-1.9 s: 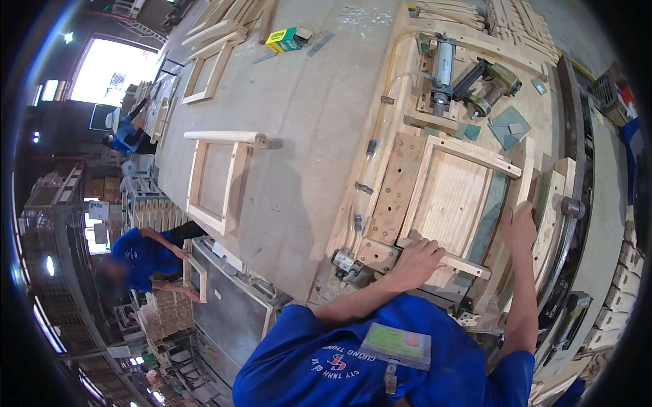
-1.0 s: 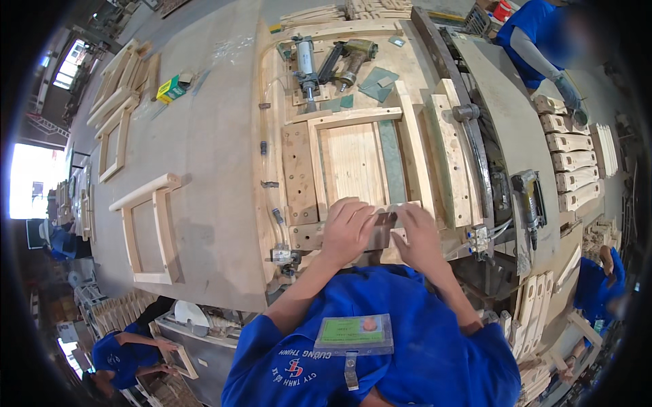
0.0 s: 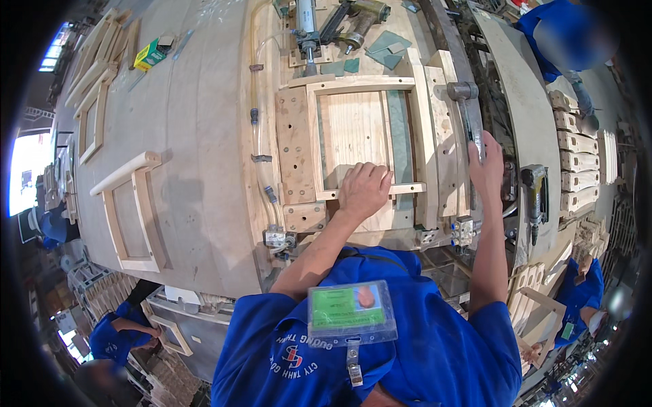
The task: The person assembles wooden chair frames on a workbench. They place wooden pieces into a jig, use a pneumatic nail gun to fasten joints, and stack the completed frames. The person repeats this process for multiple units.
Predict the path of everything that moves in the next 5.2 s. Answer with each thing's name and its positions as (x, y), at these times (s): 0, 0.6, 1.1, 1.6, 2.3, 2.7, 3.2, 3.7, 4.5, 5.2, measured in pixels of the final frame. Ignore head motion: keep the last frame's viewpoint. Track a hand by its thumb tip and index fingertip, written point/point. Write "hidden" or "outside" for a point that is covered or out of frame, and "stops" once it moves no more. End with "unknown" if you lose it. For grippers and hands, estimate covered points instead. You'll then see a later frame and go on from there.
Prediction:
dark long-handled mallet: (470, 118) (541, 152) (506, 214) (552, 50) (429, 91) (463, 108) stops
pneumatic nail gun with air hose: (535, 193) (535, 193) (535, 193) (535, 193) (535, 193) (535, 193) (534, 192) (513, 213) (443, 214) (441, 98)
left hand: (390, 175)/(385, 172) (387, 175)/(381, 174) (389, 172)/(381, 175) (387, 174)/(380, 173) (387, 177)/(378, 174) (389, 174)/(382, 172) (385, 174)/(381, 173) (427, 219)/(424, 216) (436, 222)/(428, 225) (429, 111)/(423, 121)
right hand: (472, 145)/(485, 132) (541, 173)/(522, 166) (475, 238)/(461, 238) (523, 72)/(496, 82) (425, 103)/(425, 126) (455, 119)/(462, 122) (526, 207)/(542, 188) (504, 220)/(509, 212) (434, 218)/(445, 211) (430, 92)/(435, 90)

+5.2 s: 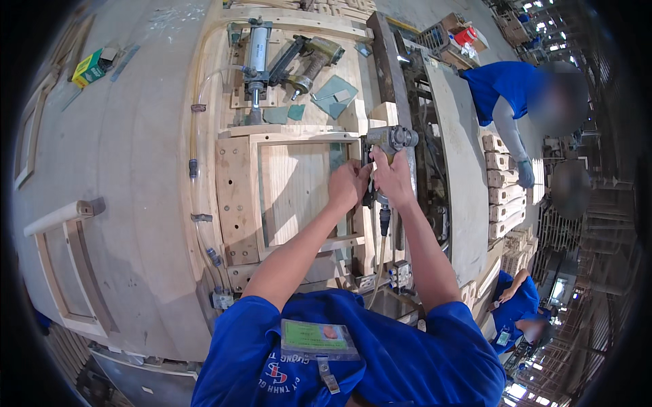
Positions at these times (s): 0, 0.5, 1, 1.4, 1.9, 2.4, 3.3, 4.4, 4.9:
pneumatic nail gun with air hose: (385, 155) (384, 148) (322, 133) (280, 128) (295, 145) (292, 242) (406, 246) (460, 232) (460, 232)
left hand: (370, 164)/(361, 173) (371, 163)/(362, 169) (325, 149)/(326, 156) (295, 144)/(298, 147) (304, 160)/(308, 166) (309, 242)/(322, 241) (238, 290)/(236, 278) (319, 244)/(310, 233) (321, 244)/(314, 233)
right hand: (376, 149)/(380, 146) (373, 143)/(378, 145) (317, 149)/(320, 122) (285, 146)/(271, 123) (297, 166)/(289, 139) (300, 258)/(277, 240) (399, 258)/(402, 247) (392, 284)/(391, 275) (395, 225)/(393, 212)

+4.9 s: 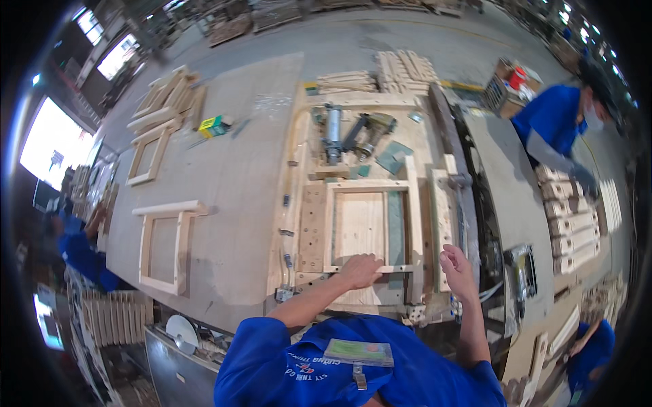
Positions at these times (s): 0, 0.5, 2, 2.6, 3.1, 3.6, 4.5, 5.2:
wooden chair side frame: (371, 226) (377, 228) (156, 253) hidden hidden (158, 247) stops
wooden chair side frame: hidden hidden hidden outside outside (502, 377) (373, 228) (376, 227)
left hand: (381, 277)/(377, 268) (388, 280)/(385, 268) (125, 269)/(131, 269) (217, 217)/(206, 199) (408, 283)/(412, 276) (430, 389)/(438, 383) (369, 274)/(363, 265) (349, 273)/(349, 263)
right hand: (441, 257)/(442, 247) (410, 245)/(413, 233) (367, 311)/(364, 287) (469, 369)/(478, 360) outside (544, 350)/(562, 338) (408, 208)/(421, 206) (378, 290)/(387, 272)

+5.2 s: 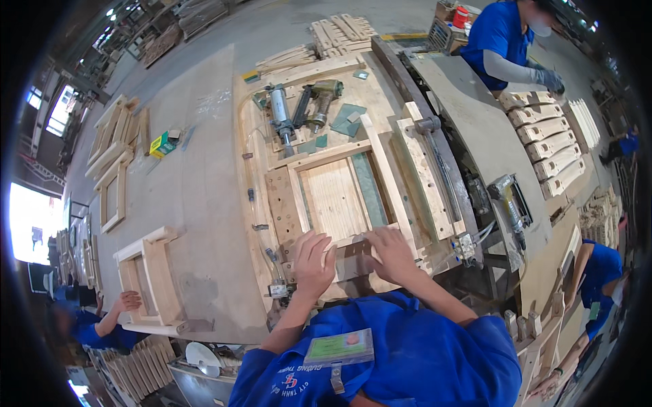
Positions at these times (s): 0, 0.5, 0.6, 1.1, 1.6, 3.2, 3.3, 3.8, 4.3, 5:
dark long-handled mallet: (438, 149) (438, 149) (427, 151) (406, 114) (375, 139) (310, 174) (309, 172) (412, 148) (406, 146) (406, 146)
pneumatic nail gun with air hose: (510, 203) (510, 203) (510, 203) (510, 203) (510, 203) (510, 203) (510, 203) (510, 203) (513, 201) (437, 240)
left hand: (332, 250)/(329, 240) (354, 219)/(348, 218) (353, 218)/(347, 218) (355, 218)/(348, 219) (355, 218)/(349, 220) (357, 219)/(350, 216) (355, 218)/(347, 216) (387, 224)/(383, 225) (388, 229)/(383, 229) (422, 256)/(418, 259)
right hand: (368, 258)/(371, 238) (456, 211)/(468, 192) (440, 200)/(448, 185) (419, 159)/(415, 171) (387, 167)/(385, 188) (326, 188)/(339, 197) (326, 187)/(337, 200) (421, 173)/(428, 175) (505, 208)/(518, 193) (431, 249)/(433, 247)

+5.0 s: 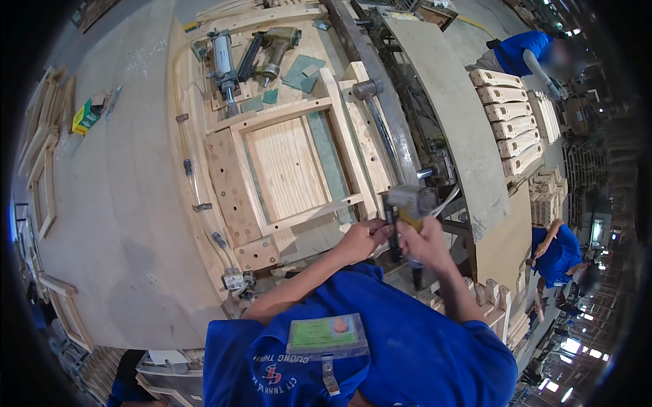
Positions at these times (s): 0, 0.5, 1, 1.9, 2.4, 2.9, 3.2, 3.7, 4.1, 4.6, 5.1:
pneumatic nail gun with air hose: (407, 214) (382, 211) (369, 140) (344, 101) (244, 115) (237, 118) (259, 142) (273, 216) (279, 220) (463, 149) (477, 164)
left hand: (389, 229)/(383, 230) (376, 225)/(372, 232) (364, 161)/(361, 173) (349, 124)/(346, 131) (278, 124)/(280, 119) (278, 125)/(282, 118) (294, 151)/(302, 147) (311, 211)/(321, 204) (311, 211)/(322, 206) (268, 268)/(269, 262) (316, 221)/(309, 208)
right hand: (402, 223)/(403, 221) (375, 218)/(379, 209) (361, 147)/(366, 145) (337, 112)/(345, 105) (257, 130)/(255, 116) (256, 128)/(243, 112) (274, 156)/(258, 133) (289, 227)/(272, 214) (291, 226)/(272, 210) (457, 154)/(461, 137) (447, 183)/(449, 170)

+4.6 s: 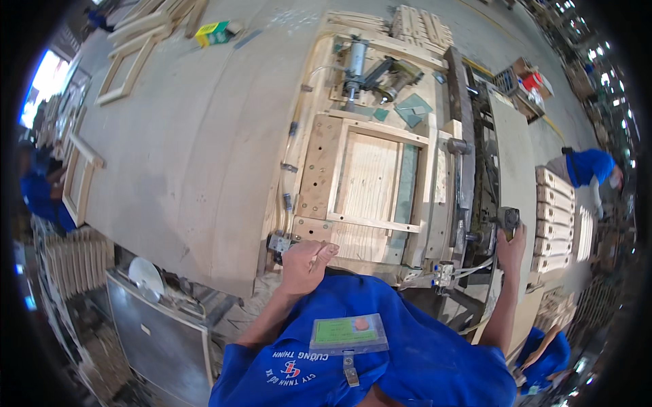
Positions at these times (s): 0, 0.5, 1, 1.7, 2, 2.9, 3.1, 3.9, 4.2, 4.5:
wooden chair side frame: (382, 178) (379, 178) (381, 176) (331, 149) (227, 181) (172, 174) (152, 164) (157, 203) (168, 213) (160, 226)
pneumatic nail gun with air hose: (509, 226) (513, 247) stops
left hand: (323, 245)/(324, 242) (372, 232)/(371, 219) (376, 229)/(373, 216) (303, 164)/(299, 151) (170, 200)/(182, 204) (219, 190)/(208, 187) (182, 189)/(173, 186) (192, 239)/(177, 228) (200, 275)/(187, 259) (185, 276)/(168, 260)
right hand: (503, 229)/(512, 216) (485, 251)/(491, 240) (443, 277)/(441, 275) (460, 243)/(454, 240) (423, 239)/(420, 235) (386, 276)/(386, 268) (391, 285)/(391, 278) (421, 333)/(420, 327) (415, 319)/(415, 312) (407, 292)/(405, 282)

